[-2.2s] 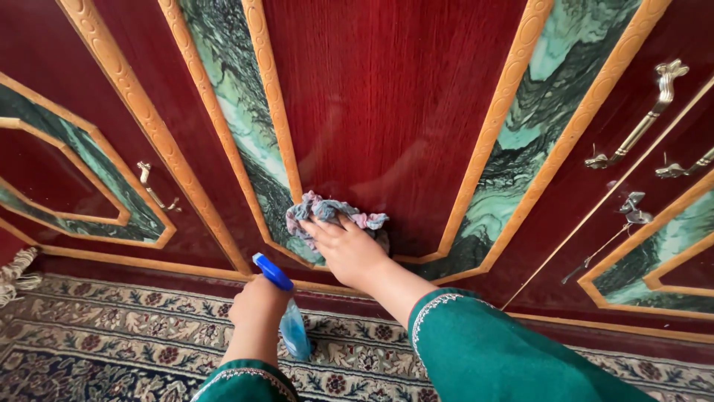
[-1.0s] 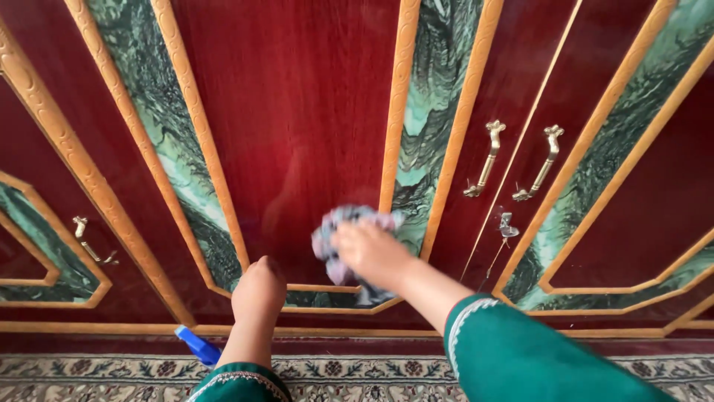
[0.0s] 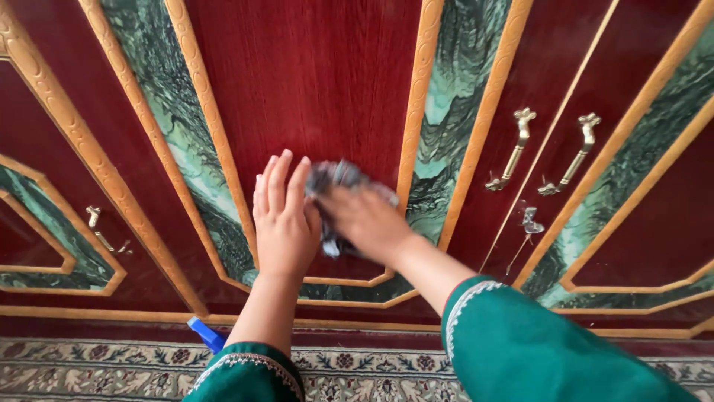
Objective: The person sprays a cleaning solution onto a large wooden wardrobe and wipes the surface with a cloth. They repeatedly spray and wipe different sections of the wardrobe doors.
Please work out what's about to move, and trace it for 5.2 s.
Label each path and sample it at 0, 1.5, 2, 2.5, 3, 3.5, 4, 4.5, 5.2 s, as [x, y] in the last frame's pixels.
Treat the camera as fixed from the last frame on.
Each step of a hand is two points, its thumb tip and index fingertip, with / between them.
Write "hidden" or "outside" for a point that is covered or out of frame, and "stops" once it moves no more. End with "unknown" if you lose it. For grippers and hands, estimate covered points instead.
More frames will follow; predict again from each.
gray and pink cleaning cloth: [346, 201] [337, 168] [351, 275] [372, 245] [355, 175] [352, 104] outside [270, 129] [295, 234]
left hand: [305, 201]/[303, 162] [284, 188]/[277, 147] [289, 201]/[288, 164] [304, 215]/[308, 177] [304, 179]/[308, 122] [287, 152]/[274, 86] [256, 101]/[211, 37] [197, 123]/[158, 83] [234, 235]/[221, 227]
right hand: [333, 216]/[324, 209] [336, 202]/[321, 184] [341, 300]/[347, 300] [361, 259]/[372, 261] [333, 181]/[329, 167] [363, 110]/[342, 67] outside [260, 176]/[225, 138] [291, 266]/[277, 260]

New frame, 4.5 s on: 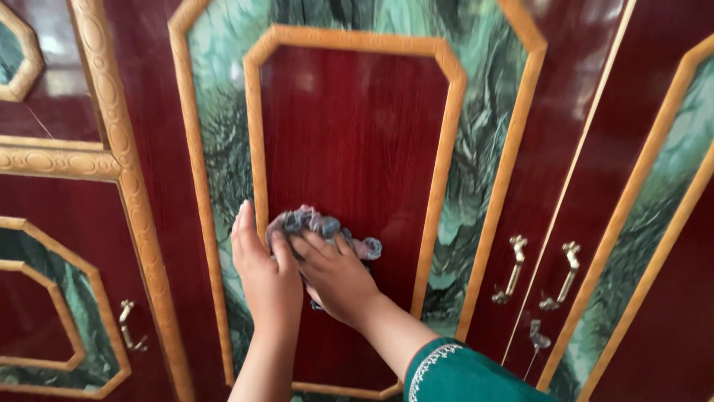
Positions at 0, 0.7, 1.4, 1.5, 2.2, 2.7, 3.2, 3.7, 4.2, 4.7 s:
gray and pink cleaning cloth: [318, 240] [320, 336] [383, 244] [375, 246] [308, 353] [361, 382] [411, 370] [423, 297] [385, 243] [314, 223]
left hand: [272, 237]/[247, 206] [269, 336]/[257, 326] [384, 268]/[380, 238] [375, 278]/[371, 249] [295, 363]/[277, 356] [337, 373]/[336, 387] [374, 358]/[392, 366] [387, 290]/[384, 277] [300, 258]/[317, 240] [219, 278]/[229, 265]
right hand: [304, 280]/[282, 246] [314, 371]/[300, 364] [361, 279]/[354, 255] [350, 289]/[343, 264] [287, 387]/[290, 377] outside outside/[383, 394] [386, 325]/[381, 303] [363, 257]/[379, 218] [283, 263]/[283, 216]

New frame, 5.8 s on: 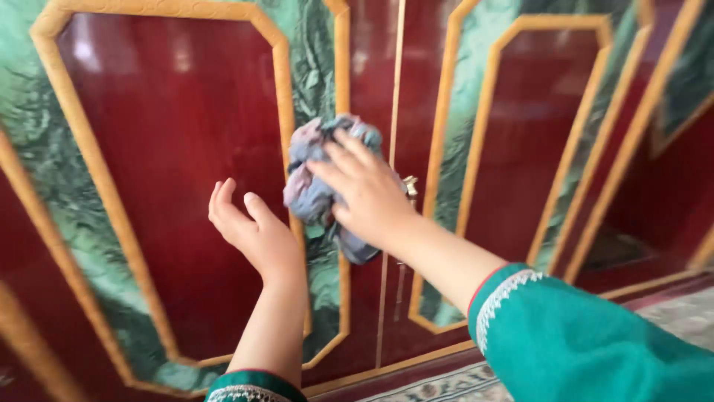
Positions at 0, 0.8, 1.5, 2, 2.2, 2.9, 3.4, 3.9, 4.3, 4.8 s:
gray and pink cleaning cloth: [332, 181] [309, 160] [322, 265] [335, 311] [335, 322] [340, 329] [351, 272] [298, 229] [368, 196] [413, 99]
left hand: [248, 197]/[232, 180] [257, 209]/[248, 189] [327, 286]/[327, 262] [321, 323]/[323, 305] [320, 331]/[321, 316] [334, 277]/[335, 272] [367, 273]/[327, 241] [315, 243]/[280, 217] [391, 253]/[384, 216] [353, 208]/[339, 185]
right hand: [336, 202]/[310, 163] [301, 187]/[292, 158] [312, 307]/[301, 280] [316, 353]/[308, 337] [318, 360]/[308, 345] [326, 293]/[325, 285] [353, 244]/[347, 246] [358, 217]/[349, 235] [393, 182]/[357, 196] [414, 119]/[417, 77]

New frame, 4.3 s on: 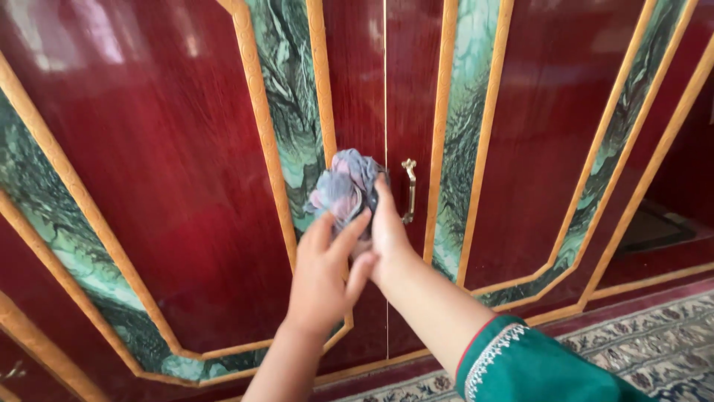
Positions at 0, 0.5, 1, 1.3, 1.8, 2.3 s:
gray and pink cleaning cloth: [347, 190] [390, 76] [367, 147] [375, 171] outside [447, 113]
left hand: [371, 253]/[363, 212] [332, 202]/[319, 177] [350, 201]/[354, 193] [356, 196]/[360, 191] [353, 196]/[358, 203] [351, 198]/[351, 202]
right hand: [376, 173]/[339, 189] [394, 100]/[392, 50] [370, 168]/[360, 155] [390, 193]/[372, 179] outside [428, 143]/[442, 101]

